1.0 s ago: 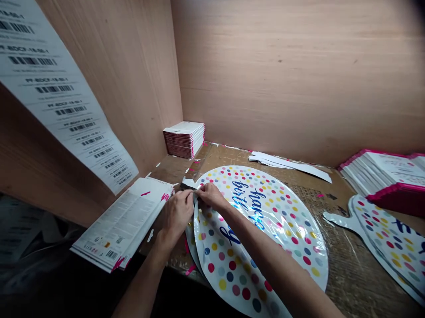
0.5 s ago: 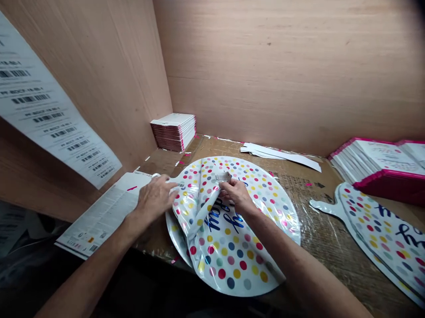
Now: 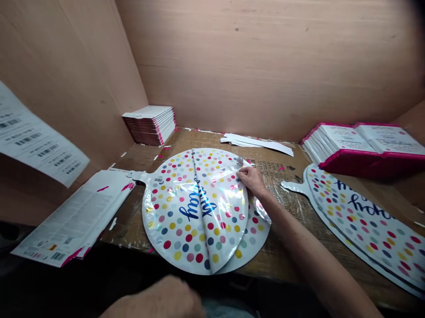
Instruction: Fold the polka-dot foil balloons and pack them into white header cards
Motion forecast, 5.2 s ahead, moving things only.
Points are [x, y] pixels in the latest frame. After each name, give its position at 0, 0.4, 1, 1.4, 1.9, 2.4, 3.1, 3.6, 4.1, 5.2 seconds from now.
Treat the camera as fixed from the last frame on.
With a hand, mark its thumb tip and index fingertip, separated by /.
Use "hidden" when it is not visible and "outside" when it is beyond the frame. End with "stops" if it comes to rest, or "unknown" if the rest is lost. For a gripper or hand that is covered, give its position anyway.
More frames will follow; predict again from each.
polka-dot happy birthday foil balloon: [226, 208] [230, 208] [232, 208] [229, 207] [217, 164] [219, 166] [212, 166] [209, 185] [201, 229] [195, 215]
right hand: [238, 173]/[239, 175] [234, 203]/[230, 202] [260, 227]/[251, 218] [267, 211]/[259, 202] [240, 151]/[246, 157] [249, 165]/[252, 171] [241, 171]/[236, 172] [222, 231]/[219, 202] [226, 225]/[213, 216] [218, 215]/[211, 197]

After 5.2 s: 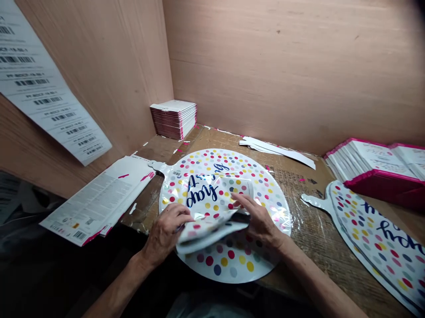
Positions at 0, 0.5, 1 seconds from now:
polka-dot happy birthday foil balloon: [212, 212] [207, 196] [216, 191]
left hand: [186, 220]/[194, 220] [198, 208]/[194, 186] [191, 200]/[207, 191]
right hand: [236, 216]/[230, 197] [226, 194]/[233, 203] [209, 215]/[203, 212]

